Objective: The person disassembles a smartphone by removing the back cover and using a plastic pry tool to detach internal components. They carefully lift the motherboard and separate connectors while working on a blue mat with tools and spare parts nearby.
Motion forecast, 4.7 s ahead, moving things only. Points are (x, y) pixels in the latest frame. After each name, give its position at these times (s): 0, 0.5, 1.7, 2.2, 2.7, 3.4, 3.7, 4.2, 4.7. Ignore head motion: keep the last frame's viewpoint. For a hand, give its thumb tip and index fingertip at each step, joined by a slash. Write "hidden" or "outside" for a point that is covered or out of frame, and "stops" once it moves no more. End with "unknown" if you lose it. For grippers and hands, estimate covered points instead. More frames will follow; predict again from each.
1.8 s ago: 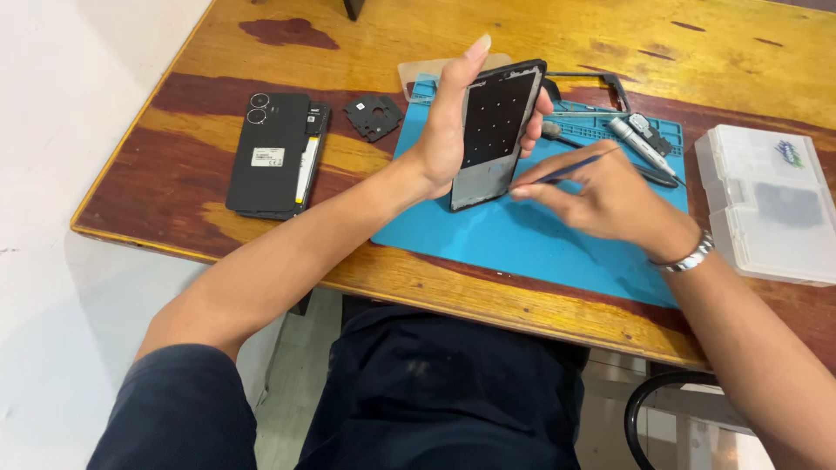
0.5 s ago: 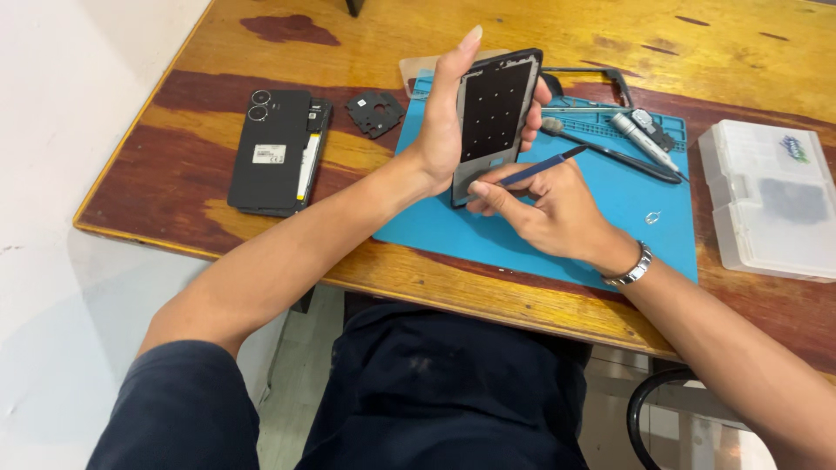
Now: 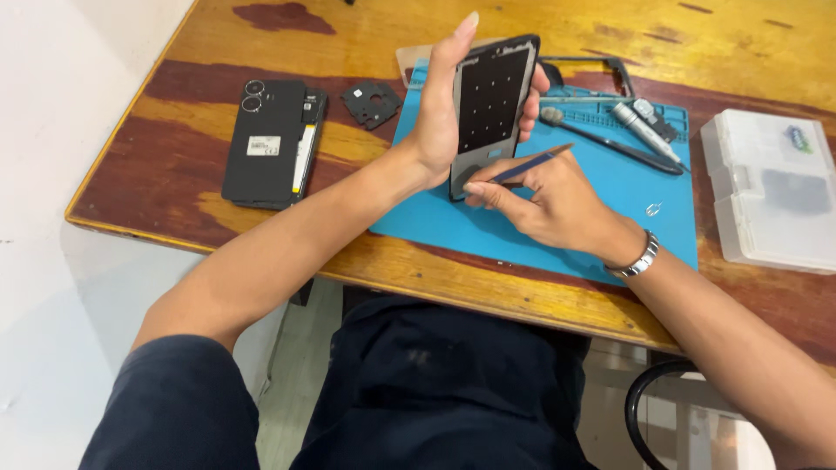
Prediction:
disassembled smartphone chassis: (491, 117) (485, 117) (485, 117) (484, 121) (488, 118) (472, 123) (468, 130) (475, 130) (476, 130)
blue-handled pry tool: (519, 170) (521, 169) (522, 166) (547, 154) (511, 167) (601, 125) (601, 122) (533, 185) (568, 167)
black cleaning brush: (613, 144) (613, 144) (613, 144) (613, 144) (613, 144) (613, 144) (600, 120) (510, 208) (553, 187)
left hand: (464, 20)/(538, 88) (458, 15)/(537, 86) (457, 15)/(536, 87) (457, 22)/(537, 87) (458, 22)/(538, 88) (440, 15)/(519, 79) (435, 25)/(513, 84) stops
right hand: (473, 193)/(470, 192) (478, 191)/(473, 195) (484, 193)/(480, 188) (503, 181)/(501, 186) (480, 195)/(476, 194) (590, 129)/(595, 128) (594, 136)/(598, 118) (521, 203)/(520, 195) (539, 185)/(546, 176)

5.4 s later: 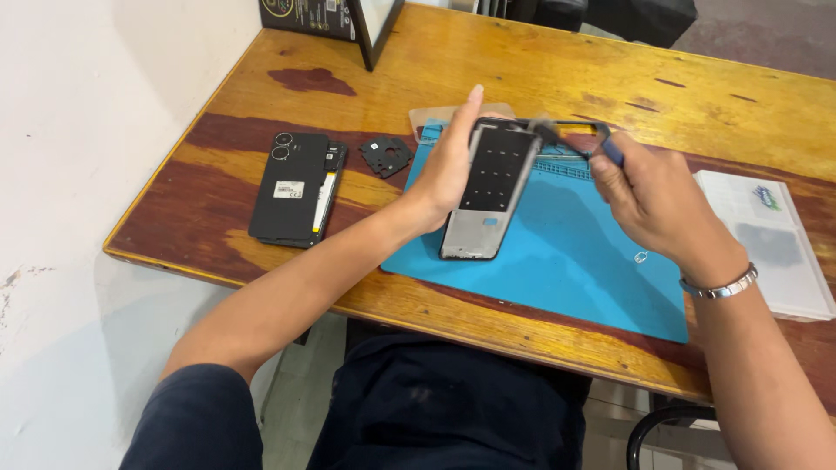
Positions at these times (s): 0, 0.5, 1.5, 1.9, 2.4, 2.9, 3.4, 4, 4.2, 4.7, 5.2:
blue-handled pry tool: (614, 153) (598, 162) (594, 186) (583, 212) (586, 201) (590, 211) (564, 156) (554, 199) (541, 201) (536, 212) (540, 231)
black cleaning brush: (590, 155) (575, 168) (590, 198) (588, 227) (590, 212) (587, 222) (556, 163) (552, 205) (545, 207) (544, 216) (525, 239)
left hand: (477, 85)/(526, 130) (485, 89)/(530, 133) (478, 99)/(527, 131) (475, 99)/(531, 132) (475, 98)/(528, 134) (466, 91)/(543, 140) (474, 108)/(535, 132) (478, 106)/(545, 138) (482, 105)/(551, 134) (481, 108)/(544, 147) (464, 100)/(536, 130)
right hand: (595, 164)/(581, 148) (571, 170)/(594, 192) (560, 204)/(592, 219) (554, 235)/(590, 230) (559, 223)/(594, 222) (562, 232)/(621, 238) (549, 166)/(548, 190) (535, 212)/(546, 212) (526, 218)/(533, 215) (516, 227)/(531, 213) (511, 250)/(541, 238)

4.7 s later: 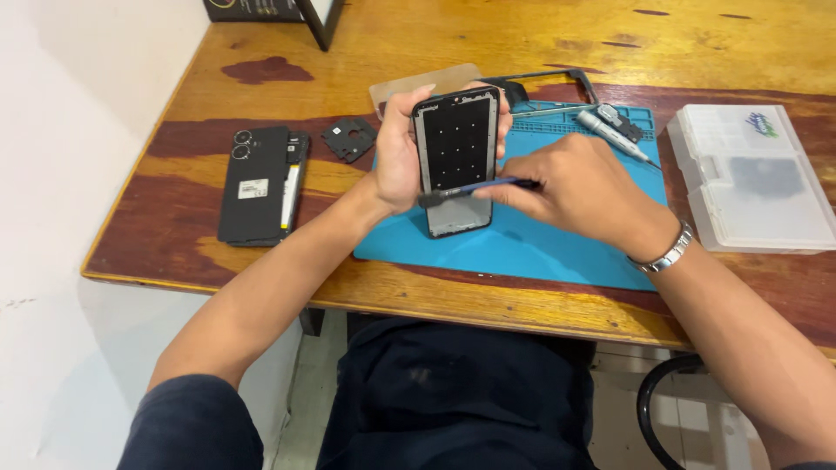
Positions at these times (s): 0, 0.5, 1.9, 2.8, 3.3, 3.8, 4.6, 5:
disassembled smartphone chassis: (457, 161) (448, 156) (439, 153) (428, 141) (434, 152) (406, 126) (385, 105) (383, 106)
blue-handled pry tool: (503, 183) (513, 202) (594, 157) (517, 181) (572, 101) (539, 173) (520, 180) (513, 185)
black cleaning brush: (496, 189) (483, 216) (534, 186) (482, 203) (468, 227) stops
left hand: (424, 81)/(499, 114) (408, 75)/(489, 96) (448, 82)/(439, 100) (423, 61)/(447, 85) (413, 57)/(457, 80) (335, 45)/(399, 51) (293, 41)/(363, 30) (293, 41)/(363, 30)
right hand: (483, 202)/(499, 185) (485, 226)/(516, 209) (561, 181)/(620, 186) (500, 202)/(542, 200) (554, 125)/(563, 112) (495, 181)/(489, 158) (492, 181)/(482, 166) (483, 188)/(474, 171)

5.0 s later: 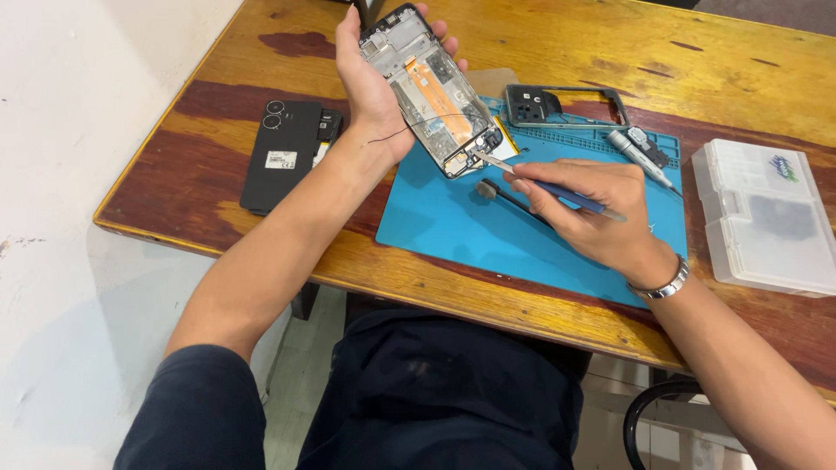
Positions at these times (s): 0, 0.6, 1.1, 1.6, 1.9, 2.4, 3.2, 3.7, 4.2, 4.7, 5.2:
disassembled smartphone chassis: (428, 91) (430, 93) (430, 91) (430, 93) (432, 94) (433, 95) (534, 114) (495, 199) (430, 220) (451, 202) (466, 195)
blue-handled pry tool: (554, 188) (553, 190) (552, 200) (552, 199) (547, 203) (549, 195) (650, 130) (645, 115) (571, 195) (596, 156) (610, 130)
left hand: (351, 12)/(423, 12) (350, 16)/(422, 13) (353, 9)/(426, 12) (355, 16)/(426, 16) (357, 16)/(428, 17) (360, 15)/(432, 16) (459, 55)/(508, 47) (531, 173)/(527, 191) (481, 227)/(465, 226) (501, 198)/(495, 201) (511, 174)/(504, 185)
right hand: (522, 187)/(516, 168) (519, 185)/(516, 168) (518, 193)/(511, 173) (520, 188)/(516, 169) (520, 197)/(511, 176) (518, 191)/(516, 170) (606, 107)/(600, 91) (630, 100)/(593, 92) (550, 191)/(523, 200) (564, 173)/(553, 165) (582, 131)/(567, 140)

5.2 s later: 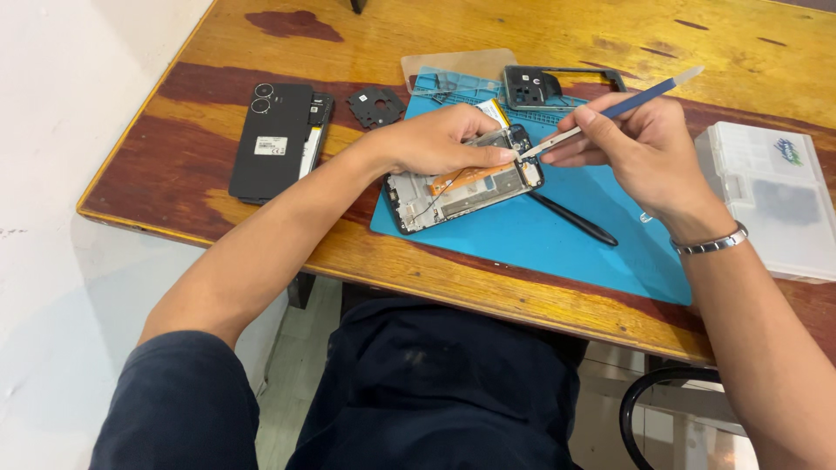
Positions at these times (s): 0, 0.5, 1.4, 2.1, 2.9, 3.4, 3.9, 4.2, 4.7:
disassembled smartphone chassis: (462, 181) (460, 182) (458, 186) (456, 182) (426, 198) stops
blue-handled pry tool: (611, 112) (602, 113) (602, 127) (583, 169) (604, 152) (585, 174) (587, 163) (579, 171) (578, 171)
black cleaning brush: (554, 206) (554, 206) (554, 206) (557, 198) (562, 179) (548, 193) (548, 178) (543, 188) (549, 193)
left hand: (509, 159)/(502, 171) (509, 159)/(505, 170) (515, 157)/(495, 170) (507, 151)/(501, 166) (482, 187)/(457, 192) (474, 192)/(467, 189) (474, 192)/(467, 186) (474, 192)/(464, 193) (473, 192)/(466, 194)
right hand: (583, 113)/(567, 124) (576, 118)/(559, 129) (568, 142)/(553, 145) (565, 210)/(575, 204) (579, 198)/(566, 184) (560, 205)/(546, 187) (556, 190)/(551, 186) (548, 198)/(545, 196) (550, 206)/(544, 207)

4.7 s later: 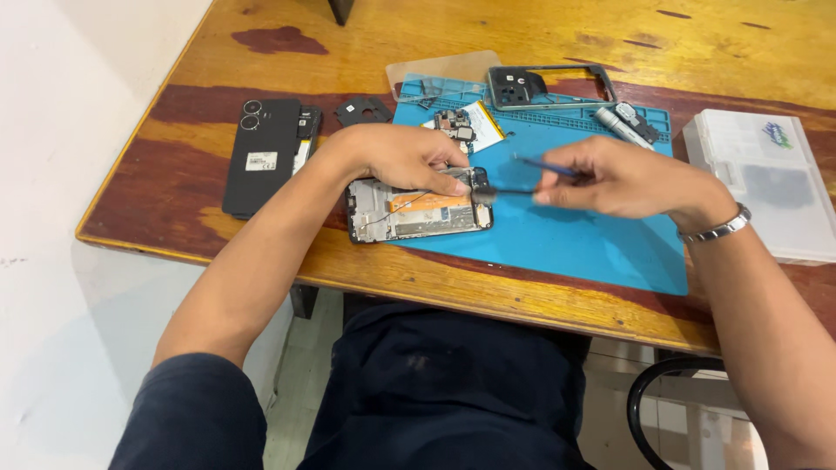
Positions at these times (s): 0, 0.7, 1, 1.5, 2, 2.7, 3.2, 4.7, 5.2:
disassembled smartphone chassis: (419, 206) (425, 208) (423, 207) (425, 209) (425, 211) (426, 210) (425, 211) (449, 196) (468, 186)
blue-handled pry tool: (566, 170) (578, 179) (575, 181) (571, 197) (583, 174) (568, 170) (571, 164) (575, 165) (566, 139)
black cleaning brush: (538, 193) (557, 204) (561, 205) (557, 224) (553, 197) (545, 184) (550, 172) (550, 172) (565, 181)
left hand: (464, 196)/(459, 198) (472, 199)/(465, 201) (472, 196)/(462, 201) (473, 198)/(468, 199) (468, 198)/(462, 199) (472, 199)/(464, 201) (471, 198)/(465, 195) (496, 177)/(486, 184) (516, 162)/(501, 170)
right hand: (541, 205)/(535, 207) (550, 216)/(551, 219) (550, 221)/(557, 224) (552, 238)/(558, 236) (548, 211)/(568, 213) (542, 199)/(560, 199) (543, 187)/(561, 193) (552, 180)/(579, 184) (536, 149)/(545, 169)

